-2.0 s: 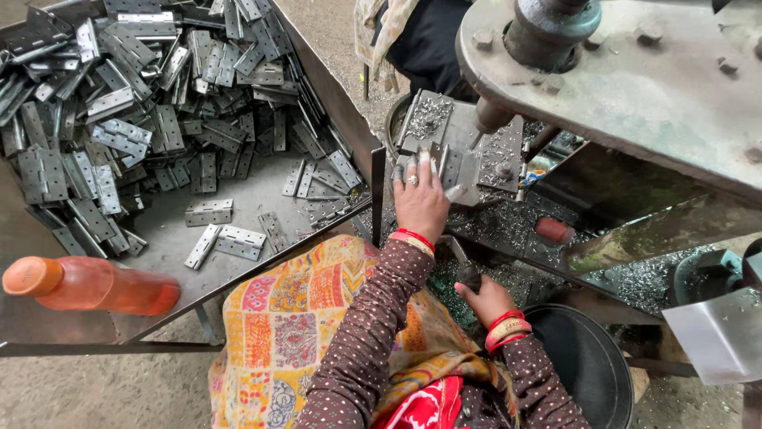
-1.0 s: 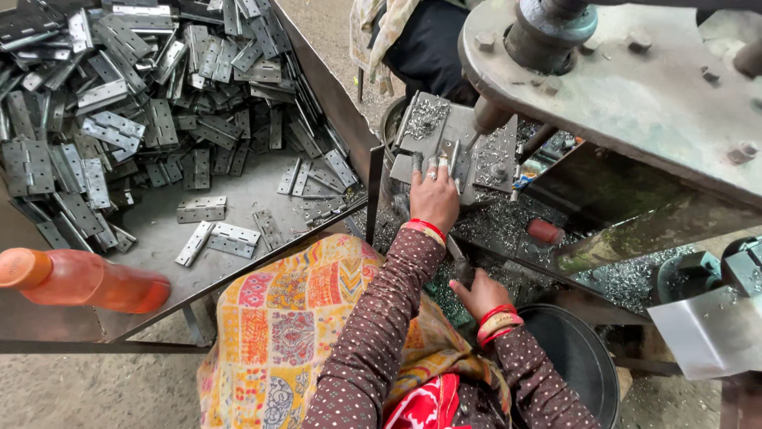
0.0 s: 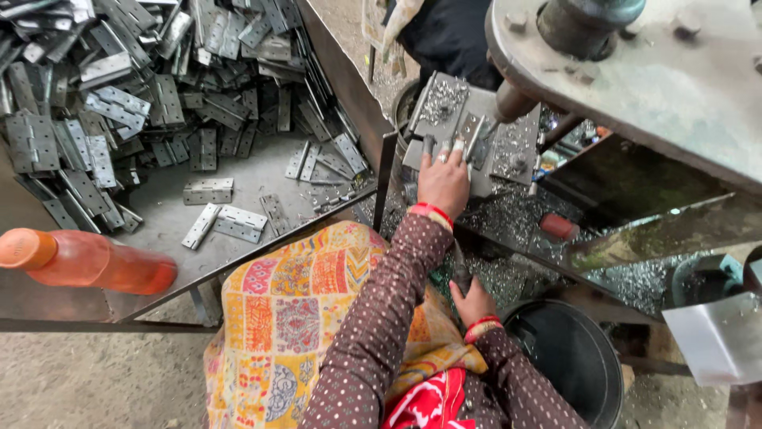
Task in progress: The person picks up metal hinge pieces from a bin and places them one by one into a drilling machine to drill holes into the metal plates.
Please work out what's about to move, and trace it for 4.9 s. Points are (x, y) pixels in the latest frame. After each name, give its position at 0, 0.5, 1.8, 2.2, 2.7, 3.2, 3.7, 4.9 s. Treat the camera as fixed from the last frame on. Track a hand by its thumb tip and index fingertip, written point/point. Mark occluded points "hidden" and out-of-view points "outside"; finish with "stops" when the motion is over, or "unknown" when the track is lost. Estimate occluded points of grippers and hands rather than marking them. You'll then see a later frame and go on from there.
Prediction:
steel butt hinge: (472, 137) (475, 127) (477, 114) (477, 114) (477, 114) (477, 114) (481, 108) (487, 102)
steel butt hinge: (239, 223) (239, 223) (230, 220) (236, 207) (262, 198) (467, 169) (468, 151) (475, 143)
drill press lever with black grip: (461, 278) (462, 278) (479, 260) (478, 259) (473, 267) (474, 273) (466, 276) (470, 282)
left hand: (463, 171)/(462, 165) (463, 159)/(461, 152) (241, 203)/(214, 196) (244, 190)/(223, 189) (286, 199)/(292, 191) (464, 204)/(469, 183) (461, 176)/(459, 168) (470, 167)/(468, 163)
right hand: (452, 283)/(468, 284) (449, 282)/(467, 283) (463, 269)/(475, 275) (463, 266)/(475, 275) (458, 274)/(474, 277) (460, 280)/(474, 276) (456, 283)/(473, 283) (458, 287)/(477, 286)

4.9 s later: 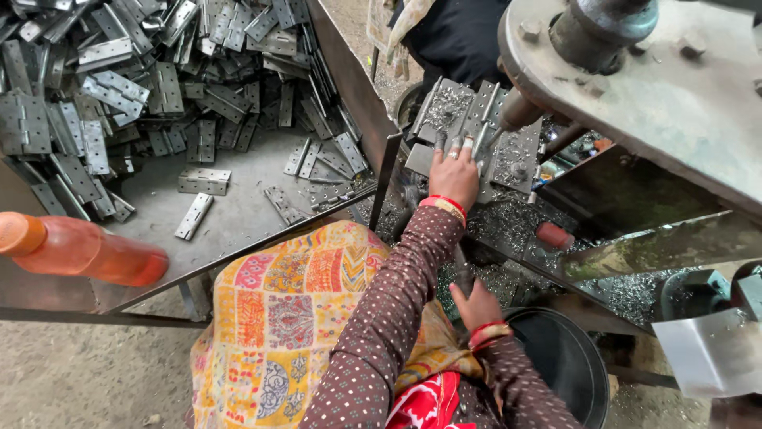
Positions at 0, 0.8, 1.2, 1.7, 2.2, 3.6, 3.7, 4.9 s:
steel butt hinge: (479, 139) (481, 130) (482, 125) (481, 126) (466, 189) (473, 156) (473, 152) (481, 140)
left hand: (471, 165)/(469, 162) (469, 160)/(469, 156) (472, 163)/(469, 163) (469, 164)/(467, 167) (479, 203)/(477, 198) (468, 177)/(464, 171) (468, 174)/(466, 166) (468, 165)/(467, 158)

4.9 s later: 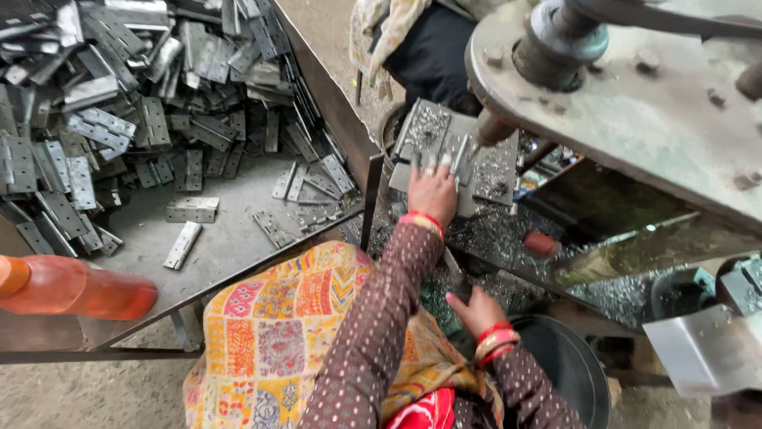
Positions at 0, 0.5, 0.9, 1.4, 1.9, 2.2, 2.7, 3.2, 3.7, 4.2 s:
steel butt hinge: (460, 156) (455, 149) (460, 140) (464, 140) (464, 140) (464, 140) (464, 140) (465, 139) (467, 132) (470, 133)
steel butt hinge: (182, 244) (182, 244) (182, 244) (182, 244) (199, 239) (216, 239) (420, 175) (458, 182) (460, 174) (461, 172)
drill press lever with black grip: (461, 288) (454, 291) (451, 296) (473, 281) (484, 281) (478, 282) (465, 284) (465, 289) (460, 294) (454, 299)
left hand: (449, 181)/(448, 175) (448, 183)/(446, 179) (452, 176)/(451, 177) (228, 223)/(226, 223) (189, 251)/(184, 241) (210, 245)/(209, 243) (434, 212)/(433, 187) (460, 209)/(452, 197) (455, 199)/(449, 192) (457, 195)/(452, 186)
right hand: (448, 297)/(468, 298) (444, 296)/(462, 297) (443, 300)/(460, 301) (460, 293)/(473, 295) (469, 291)/(477, 295) (463, 293)/(477, 296) (453, 295)/(468, 292) (454, 298)/(468, 292) (449, 303)/(466, 305) (447, 303)/(462, 301)

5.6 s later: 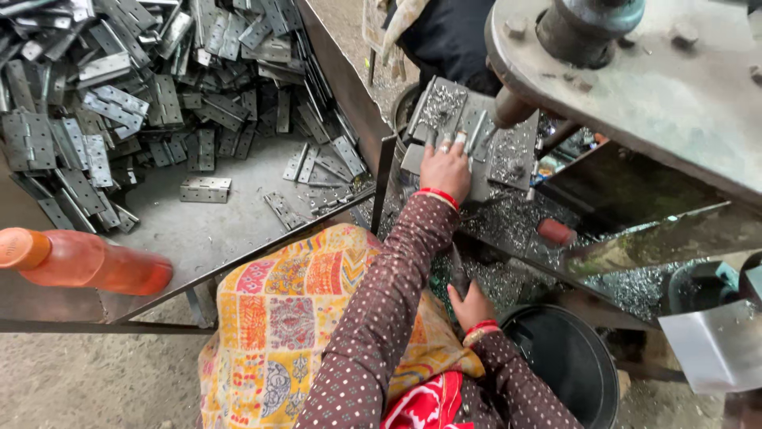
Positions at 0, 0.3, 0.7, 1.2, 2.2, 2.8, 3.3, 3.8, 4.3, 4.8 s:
steel butt hinge: (475, 132) (477, 131) (473, 121) (476, 122) (455, 155) (467, 150) (471, 146) (473, 141) (472, 124) (479, 119)
drill press lever with black grip: (460, 281) (468, 277) (466, 271) (457, 277) (471, 268) (466, 273) (470, 270) (464, 279) (460, 277) (466, 280)
left hand: (463, 165)/(462, 164) (465, 162)/(465, 161) (465, 157)/(462, 157) (465, 151)/(461, 153) (474, 179)/(477, 164) (464, 178)/(460, 168) (460, 172)/(459, 167) (462, 170)/(461, 162) (460, 158)/(460, 155) (471, 156)/(472, 152)
right hand: (449, 288)/(465, 289) (457, 289)/(477, 289) (456, 282)/(472, 281) (446, 282)/(464, 284) (458, 277)/(472, 273) (455, 280)/(470, 281) (459, 281)/(476, 278) (454, 283)/(469, 284) stops

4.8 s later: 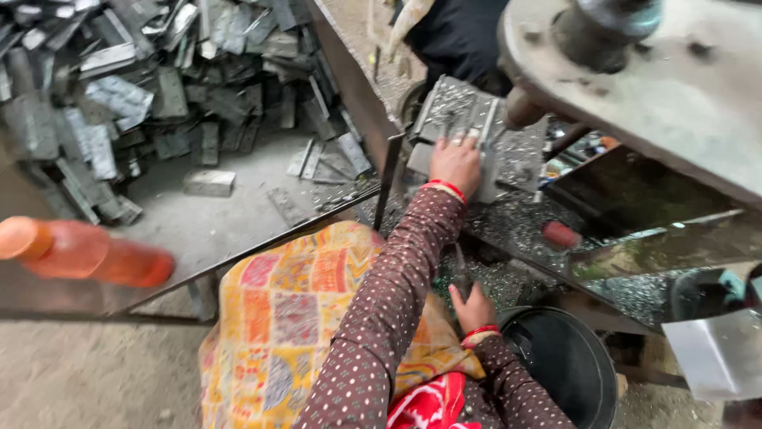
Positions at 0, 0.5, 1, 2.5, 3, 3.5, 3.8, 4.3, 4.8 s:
steel butt hinge: (486, 120) (482, 117) (482, 117) (488, 128) (488, 116) (495, 111) (495, 108) (500, 103) hidden
steel butt hinge: (210, 182) (210, 182) (224, 171) (477, 173) (477, 159) (484, 151) (484, 152) (486, 141) (485, 143)
drill press lever with black grip: (463, 281) (484, 264) (494, 264) (475, 278) (464, 285) (474, 278) (462, 290) (467, 292) (474, 281)
left hand: (476, 157)/(476, 153) (245, 174)/(215, 164) (205, 172)/(166, 142) (481, 197)/(471, 186) (471, 188)/(470, 175) (472, 182)/(472, 178) (475, 179)/(472, 173) (476, 168)/(477, 159) (475, 172)/(473, 169)
right hand: (451, 287)/(467, 288) (470, 271)/(484, 277) (480, 274)/(490, 282) (460, 285)/(474, 281) (454, 290)/(470, 292) (462, 296)/(482, 296) (450, 297)/(466, 300) (457, 297)/(475, 298) (462, 289)/(478, 289)

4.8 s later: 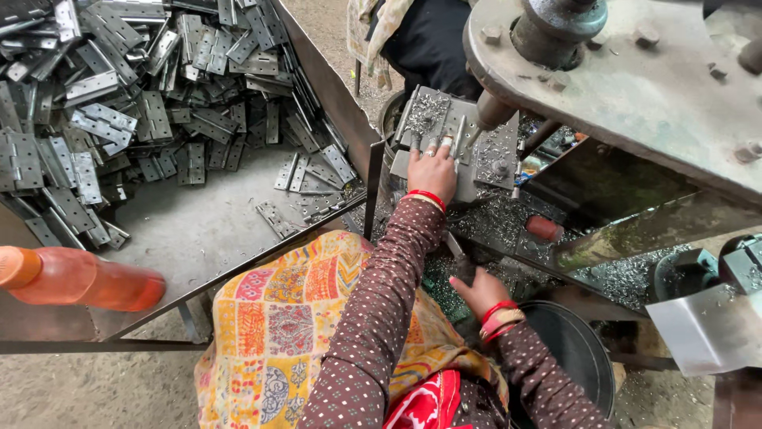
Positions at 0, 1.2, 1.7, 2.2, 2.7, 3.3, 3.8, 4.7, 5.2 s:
steel butt hinge: (458, 136) (452, 153) (455, 169) (453, 164) (460, 159) (453, 153) (456, 154) (464, 142) (462, 136)
drill press lever with black grip: (464, 271) (462, 271) (464, 270) (464, 270) (465, 273) (458, 278) (453, 282) (466, 275) (460, 281)
left hand: (450, 163)/(449, 161) (445, 185)/(449, 177) (470, 179)/(471, 170) (456, 193)/(446, 175) (462, 185)/(454, 171) (453, 176)/(448, 170) (453, 173)/(448, 168) (455, 168)/(453, 160) (453, 171)/(450, 168)

